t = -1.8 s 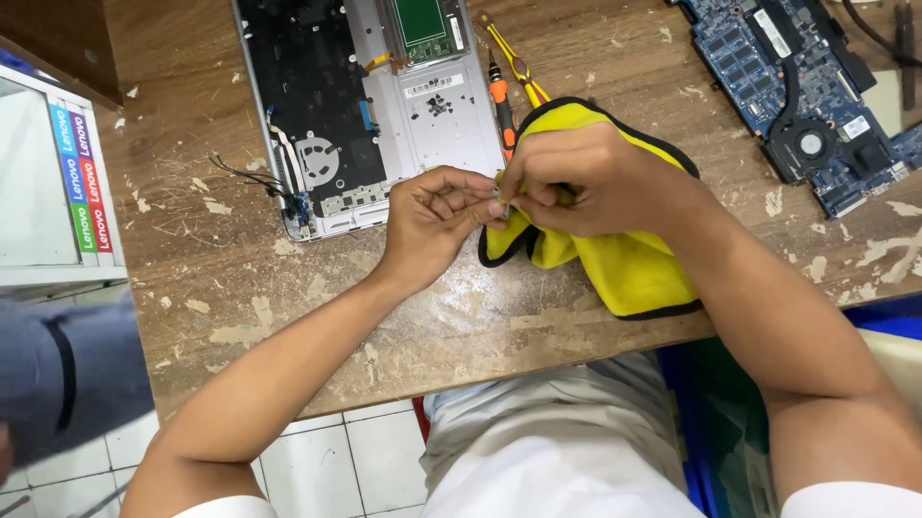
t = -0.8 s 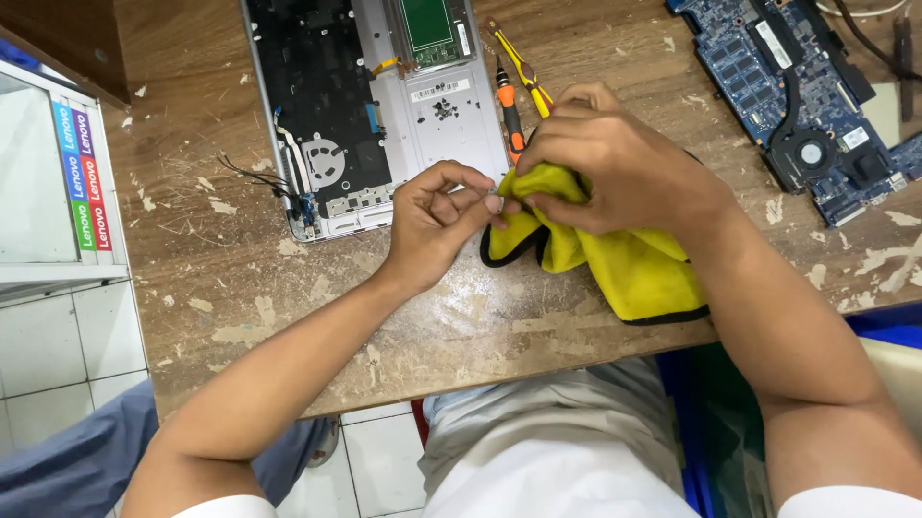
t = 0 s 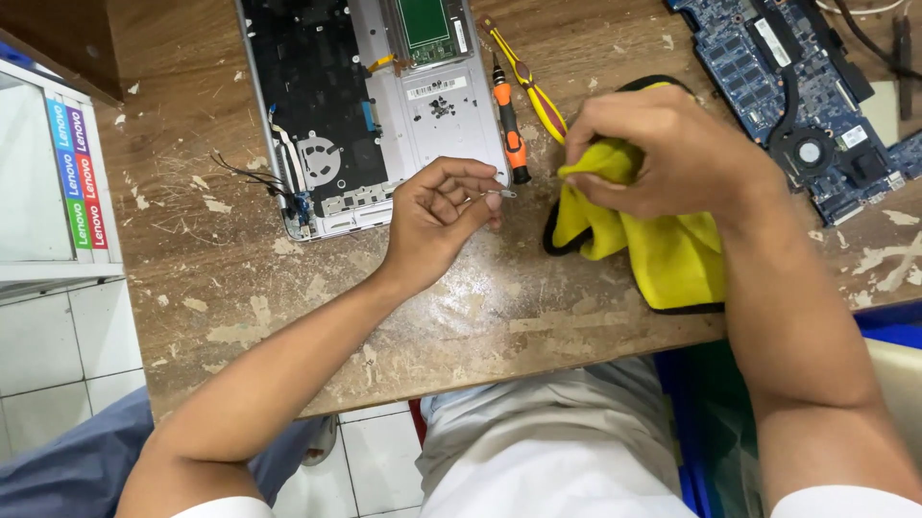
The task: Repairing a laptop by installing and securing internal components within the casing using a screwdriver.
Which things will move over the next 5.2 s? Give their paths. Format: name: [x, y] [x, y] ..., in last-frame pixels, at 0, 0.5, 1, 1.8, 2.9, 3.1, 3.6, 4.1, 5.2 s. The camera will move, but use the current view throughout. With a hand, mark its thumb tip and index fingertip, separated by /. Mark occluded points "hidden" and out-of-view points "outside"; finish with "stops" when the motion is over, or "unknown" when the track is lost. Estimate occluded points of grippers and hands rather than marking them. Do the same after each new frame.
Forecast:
yellow microfiber cloth with black trim: [645, 223] [638, 226] [616, 235] stops
left hand: [499, 204]/[494, 175] [500, 205]/[486, 179] [496, 204]/[484, 174] [498, 207]/[492, 188] [501, 212]/[503, 187] [499, 211]/[500, 188] [501, 214]/[507, 196] [503, 210]/[497, 165] [497, 212]/[498, 162]
right hand: [570, 177]/[573, 162] [562, 179]/[554, 167] [519, 206]/[516, 196] [516, 217]/[514, 205] [519, 204]/[529, 189] [510, 207]/[514, 193] [510, 201]/[519, 187] [522, 188]/[541, 173] [511, 199]/[521, 178]

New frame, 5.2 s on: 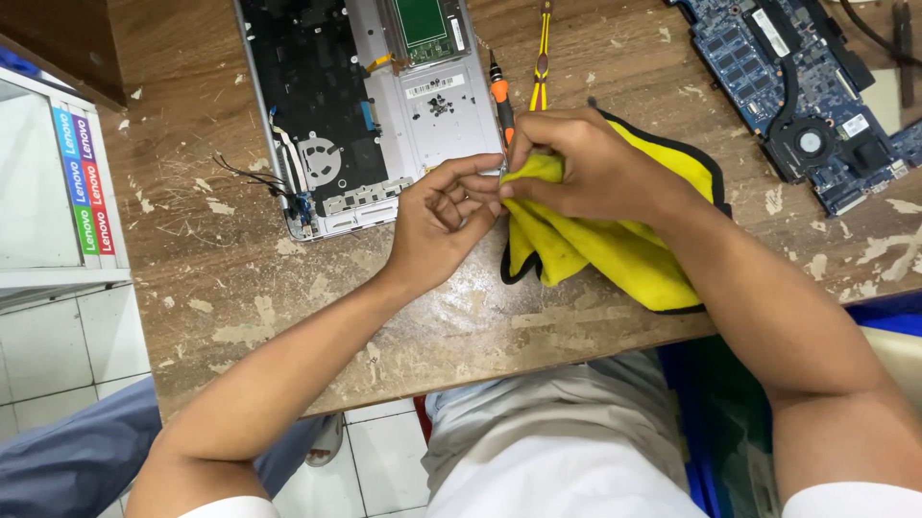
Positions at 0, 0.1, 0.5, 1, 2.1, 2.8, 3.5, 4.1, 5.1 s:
yellow microfiber cloth with black trim: [617, 230] [616, 229] [613, 227] [615, 231] [612, 232] [613, 231] [628, 227] [659, 195] [664, 154]
small silver metal bracket: [497, 173] [495, 175] [497, 177] [500, 181] hidden hidden [497, 190] [483, 180] [440, 156]
left hand: [497, 207]/[497, 157] [501, 211]/[502, 159] [505, 216]/[500, 153] [500, 195]/[502, 165] [490, 192]/[499, 179] [506, 215]/[502, 181] [493, 194]/[492, 180] [490, 193]/[484, 175] [436, 155]/[434, 128]
right hand: [511, 193]/[520, 172] [503, 191]/[516, 168] [502, 188]/[515, 165] [506, 207]/[512, 182] [502, 200]/[513, 180] [502, 199]/[523, 178] [521, 197]/[535, 174] [552, 121]/[575, 100] [452, 167]/[438, 149]

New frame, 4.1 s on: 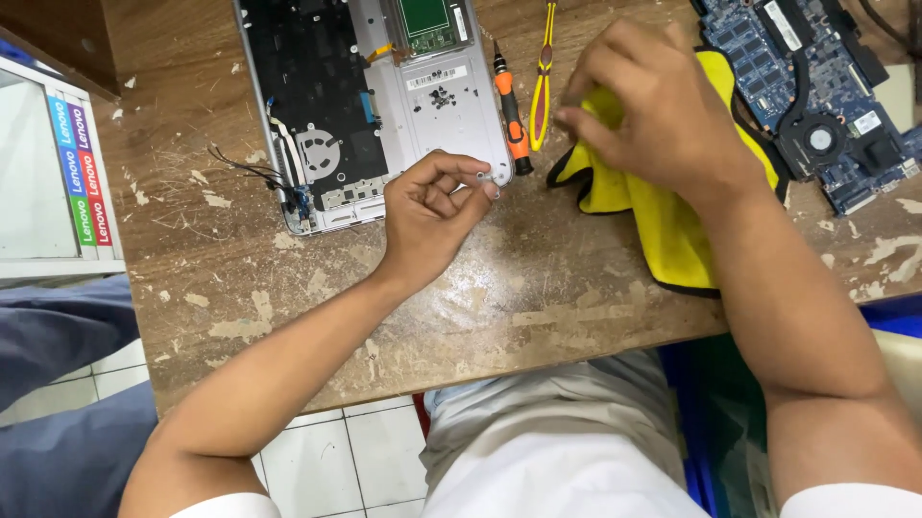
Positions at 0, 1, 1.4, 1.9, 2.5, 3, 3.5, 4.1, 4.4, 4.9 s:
yellow microfiber cloth with black trim: [666, 194] [675, 154] stops
small silver metal bracket: [486, 177] [442, 151] [421, 146] [424, 153] [423, 168] [423, 170] [424, 166] [424, 160] [423, 157] [423, 152]
left hand: [493, 190]/[487, 171] [438, 150]/[436, 123] [415, 140]/[414, 129] [418, 155]/[421, 142] [417, 184]/[428, 138] [416, 185]/[424, 134] [419, 185]/[418, 121] [424, 176]/[414, 109] [424, 166]/[407, 96] [427, 177]/[404, 95]
right hand: [558, 117]/[581, 95] [454, 163]/[441, 144] [436, 159]/[427, 142] [433, 169]/[429, 157] [435, 174]/[426, 162] [435, 182]/[423, 166] [439, 183]/[429, 158] [439, 186]/[431, 174] [435, 184]/[428, 171] [437, 160]/[423, 139]

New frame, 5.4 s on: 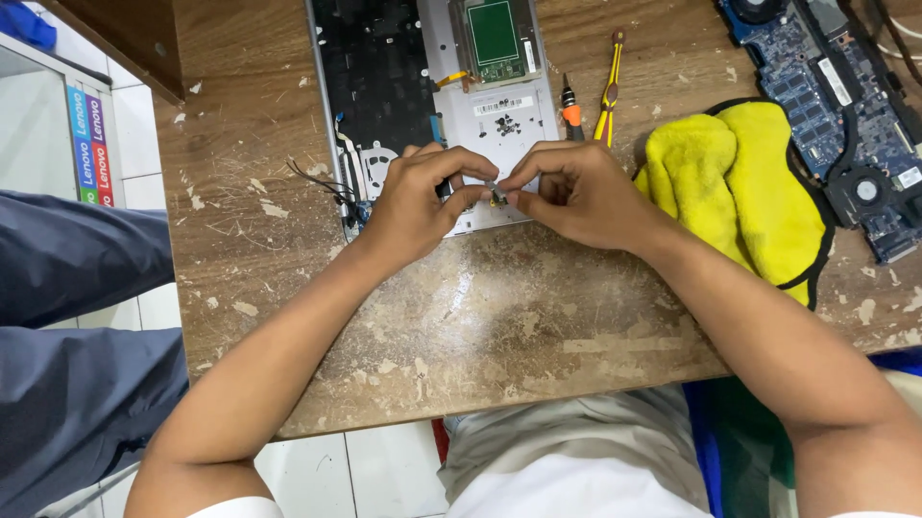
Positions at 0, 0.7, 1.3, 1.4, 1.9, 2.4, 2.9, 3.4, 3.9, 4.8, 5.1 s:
small silver metal bracket: [496, 189] [492, 190] [490, 194] [491, 194] [489, 199] [490, 198] [491, 198] [492, 197] [492, 198] [494, 199] [503, 213]
left hand: [490, 188]/[494, 173] [481, 189]/[493, 165] [478, 185]/[485, 145] [477, 184]/[484, 142] [480, 191]/[483, 134] [481, 188]/[486, 142] [479, 190]/[486, 145] [481, 190]/[490, 149] [481, 191]/[494, 154] [480, 196]/[497, 166] [490, 214]/[507, 183]
right hand: [512, 201]/[502, 195] [507, 207]/[492, 192] [505, 204]/[492, 192] [503, 204]/[491, 194] [500, 213]/[494, 199] [498, 209]/[493, 195] [503, 210]/[497, 197] [498, 212]/[494, 191] [499, 209]/[495, 193] [502, 214]/[499, 193] [513, 225]/[511, 209]

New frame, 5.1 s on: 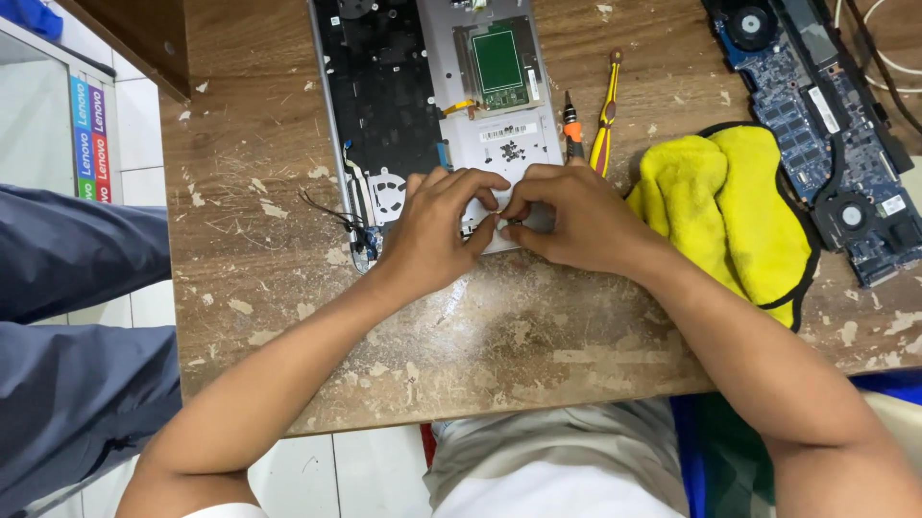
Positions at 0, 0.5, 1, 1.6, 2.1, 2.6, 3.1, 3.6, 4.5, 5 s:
left hand: [488, 223]/[506, 194] [479, 226]/[497, 206] [475, 231]/[482, 236] [484, 230]/[486, 231] [485, 229]/[482, 232] [485, 227]/[484, 232] [482, 228]/[499, 204] [482, 226]/[491, 219] stops

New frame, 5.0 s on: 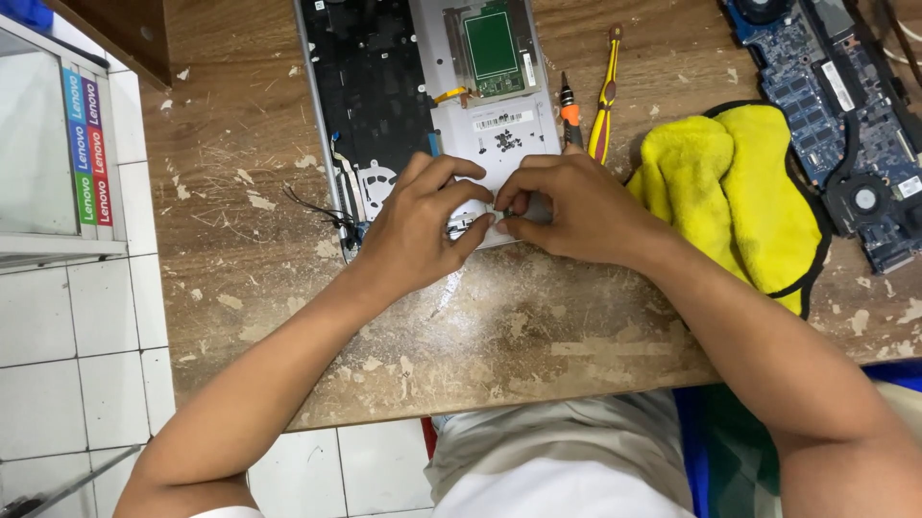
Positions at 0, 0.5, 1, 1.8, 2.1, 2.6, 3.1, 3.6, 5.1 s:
left hand: [485, 218]/[489, 204] [487, 219]/[484, 224] [485, 218]/[490, 215] [491, 218]/[493, 217] [492, 219]/[492, 214] [484, 221]/[491, 192] [484, 218]/[489, 198] [487, 216]/[487, 204] [509, 253]/[493, 202]
right hand: [503, 230]/[501, 212] [510, 230]/[507, 217] [507, 230]/[505, 215] [509, 233]/[505, 215] [510, 230]/[506, 215] [509, 231]/[507, 214] [507, 232]/[505, 213] [511, 225]/[505, 213] [578, 159]/[599, 122]

